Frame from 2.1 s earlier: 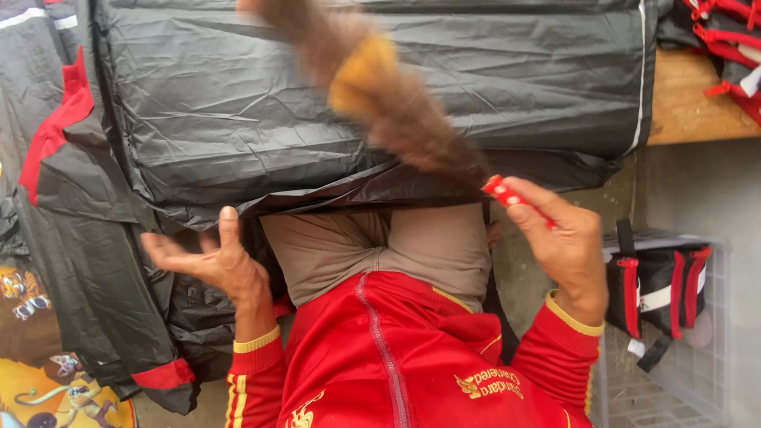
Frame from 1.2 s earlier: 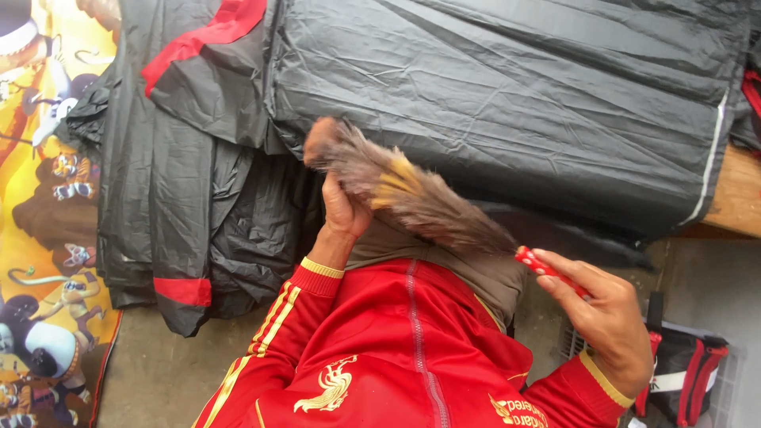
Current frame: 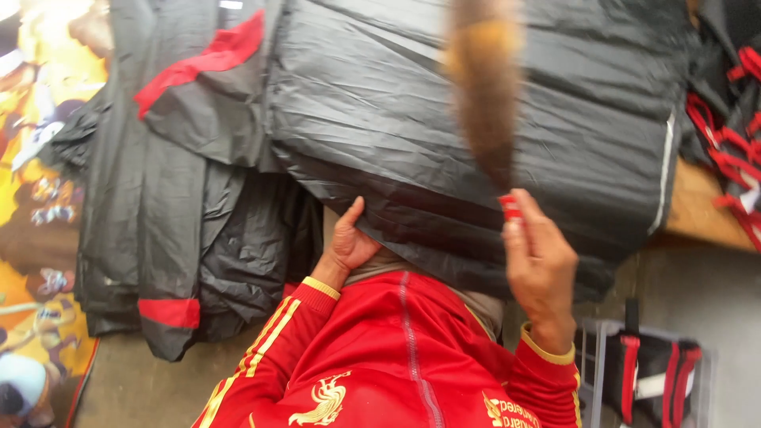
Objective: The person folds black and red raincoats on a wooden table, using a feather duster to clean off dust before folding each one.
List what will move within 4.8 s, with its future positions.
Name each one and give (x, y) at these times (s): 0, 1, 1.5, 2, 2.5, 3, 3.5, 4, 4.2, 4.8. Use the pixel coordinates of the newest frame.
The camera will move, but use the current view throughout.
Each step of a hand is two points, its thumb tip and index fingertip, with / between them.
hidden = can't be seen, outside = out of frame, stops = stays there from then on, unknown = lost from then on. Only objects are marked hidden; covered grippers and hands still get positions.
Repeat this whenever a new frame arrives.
brown feather duster with red handle: (485, 89) outside outside (722, 35) (700, 130) (570, 168) outside outside stops
black and red raincoat: (452, 131) (441, 113) (445, 113) (457, 105) (449, 120) (445, 127) (459, 125) (469, 117) (462, 120) (459, 120)
left hand: (362, 197)/(386, 191) (353, 199)/(384, 196) (353, 195)/(383, 189) (356, 196)/(384, 190) (354, 196)/(380, 189) (373, 199)/(388, 189) (397, 249)/(404, 250) (389, 230)/(399, 189) (393, 218)/(403, 176) (364, 205)/(361, 169)
right hand: (514, 224)/(515, 191) (490, 57)/(487, 45) (561, 104)/(555, 78) (706, 124)/(714, 104) (686, 223)/(693, 207) (616, 261)/(620, 242) outside (708, 269)/(745, 274) (615, 268)/(605, 274) (597, 219)/(648, 228)

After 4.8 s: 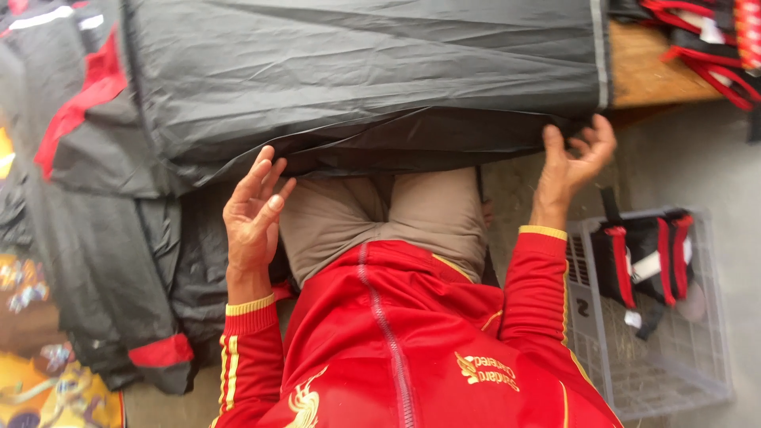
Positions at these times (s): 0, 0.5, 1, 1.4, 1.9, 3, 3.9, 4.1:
black and red raincoat: (351, 71) (346, 59) (316, 88) (293, 126) (317, 141) (304, 189) (316, 187) (286, 203)
left hand: (284, 198)/(266, 161) (190, 188)/(205, 174) (134, 180)/(98, 175) (67, 222)/outside (74, 244)/(2, 225) outside outside outside
right hand: (547, 126)/(601, 118) (550, 126)/(592, 123) (620, 160)/(659, 142) (671, 194)/(680, 192) (661, 214)/(695, 207) (704, 233)/(704, 241) (635, 228)/(666, 209) (635, 227)/(663, 211)

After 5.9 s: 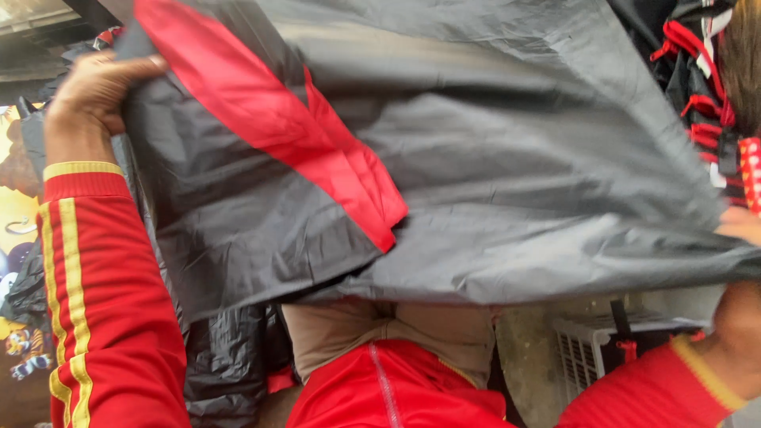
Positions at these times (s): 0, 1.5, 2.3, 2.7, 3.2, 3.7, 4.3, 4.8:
brown feather duster with red handle: (747, 83) (747, 83) (491, 146) (351, 180) outside (260, 99) outside outside
black and red raincoat: (428, 160) (402, 149) (423, 150) (393, 118) (415, 113) stops
left hand: (170, 64)/(160, 57) (324, 269)/(310, 221) (273, 181)/(281, 151) (153, 123)/(109, 91) (348, 236)/(350, 200) (363, 260)/(346, 183) (361, 259)/(342, 181) (364, 266)/(342, 187)
right hand: (729, 232)/(722, 224) (657, 269)/(644, 245) unknown

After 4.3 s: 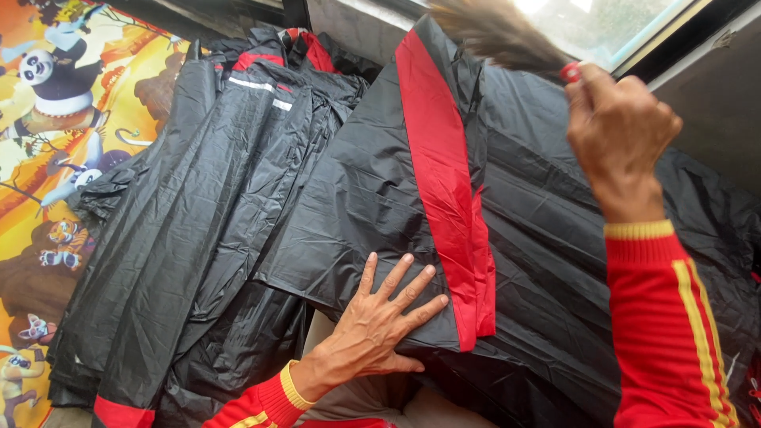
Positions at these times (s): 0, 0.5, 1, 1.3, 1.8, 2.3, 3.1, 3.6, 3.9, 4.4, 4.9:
brown feather duster with red handle: (505, 33) (516, 108) (455, 224) (347, 296) (414, 198) (384, 247) (530, 130) (559, 226) (599, 230) (560, 199) (494, 254)
black and red raincoat: (523, 232) (523, 232) (472, 271) (486, 243) (502, 228) (485, 260) (505, 241) (516, 280) (516, 280) (530, 267) (545, 254)
left hand: (419, 372)/(448, 297) (421, 385)/(445, 302) (293, 273)/(282, 259) (279, 272)/(271, 265) (301, 268)/(283, 249) (297, 267)/(284, 256) (311, 275)/(236, 249) (446, 333)/(454, 329) (471, 366)/(458, 311) (455, 255)/(447, 253) (453, 258)/(448, 259)
right hand: (566, 82)/(587, 72) (550, 135)/(556, 116) (526, 277)/(522, 251) (480, 335)/(471, 304) (507, 280)/(499, 263) (477, 319)/(468, 295) (582, 182)/(586, 160) (670, 323)/(672, 296) (693, 335)/(692, 311) (655, 295)/(661, 276) (608, 292)/(599, 267)

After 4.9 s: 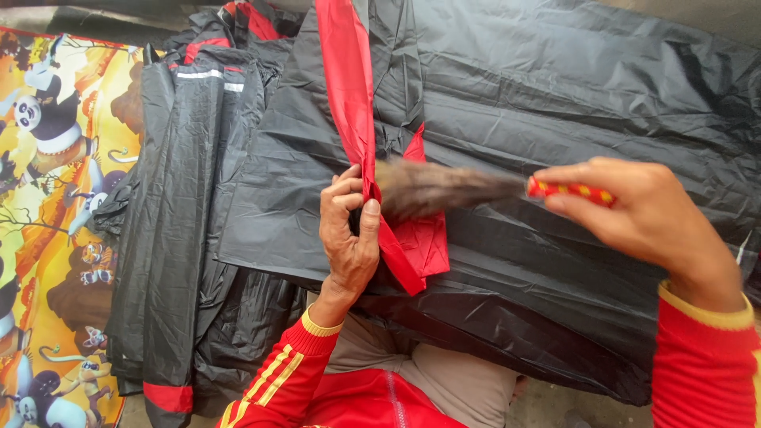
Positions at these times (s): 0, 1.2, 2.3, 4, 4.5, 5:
brown feather duster with red handle: (430, 190) (423, 11) hidden outside stops
black and red raincoat: (482, 178) (478, 191) (478, 191) (446, 316) (408, 308) (412, 295)
left hand: (371, 204)/(369, 207) (271, 231)/(224, 210) (247, 275)/(253, 254) (167, 294)/(173, 298) (123, 315)/(118, 321) (59, 195)/(61, 177)
right hand: (548, 204)/(536, 180) (491, 73)/(492, 53) unknown

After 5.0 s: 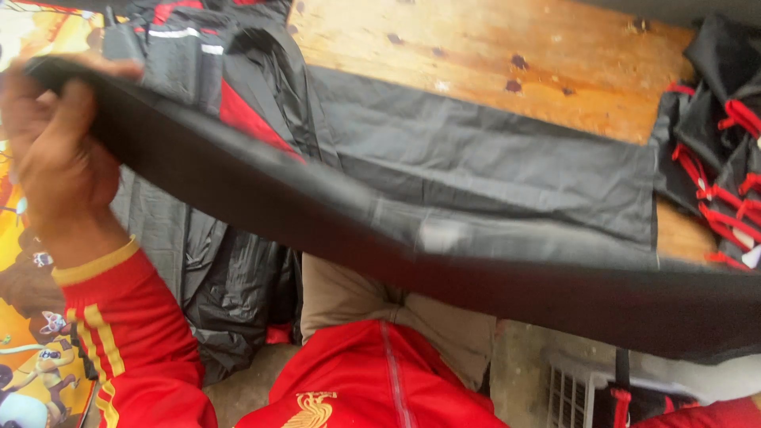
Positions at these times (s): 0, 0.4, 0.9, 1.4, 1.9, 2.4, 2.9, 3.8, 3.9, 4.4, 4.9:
black and red raincoat: (416, 214) (422, 177) (417, 158) (423, 147) (446, 84) (434, 94) (438, 103) (446, 73) (450, 71) (469, 64) (469, 64)
left hand: (84, 79)/(80, 66) (232, 42)/(233, 23) (259, 53)/(260, 50) (238, 38)/(234, 33) outside (306, 10)/(305, 15) outside outside outside (420, 26)/outside outside
right hand: (737, 256)/(725, 243) (609, 147)/(605, 138) (574, 138)/(575, 118) (576, 114)/(612, 129) (614, 52)/(622, 37) (616, 55)/(625, 34) (493, 19)/outside (608, 49)/(633, 33) (610, 52)/(635, 36) (572, 72)/(590, 47) (574, 77)/(592, 55)

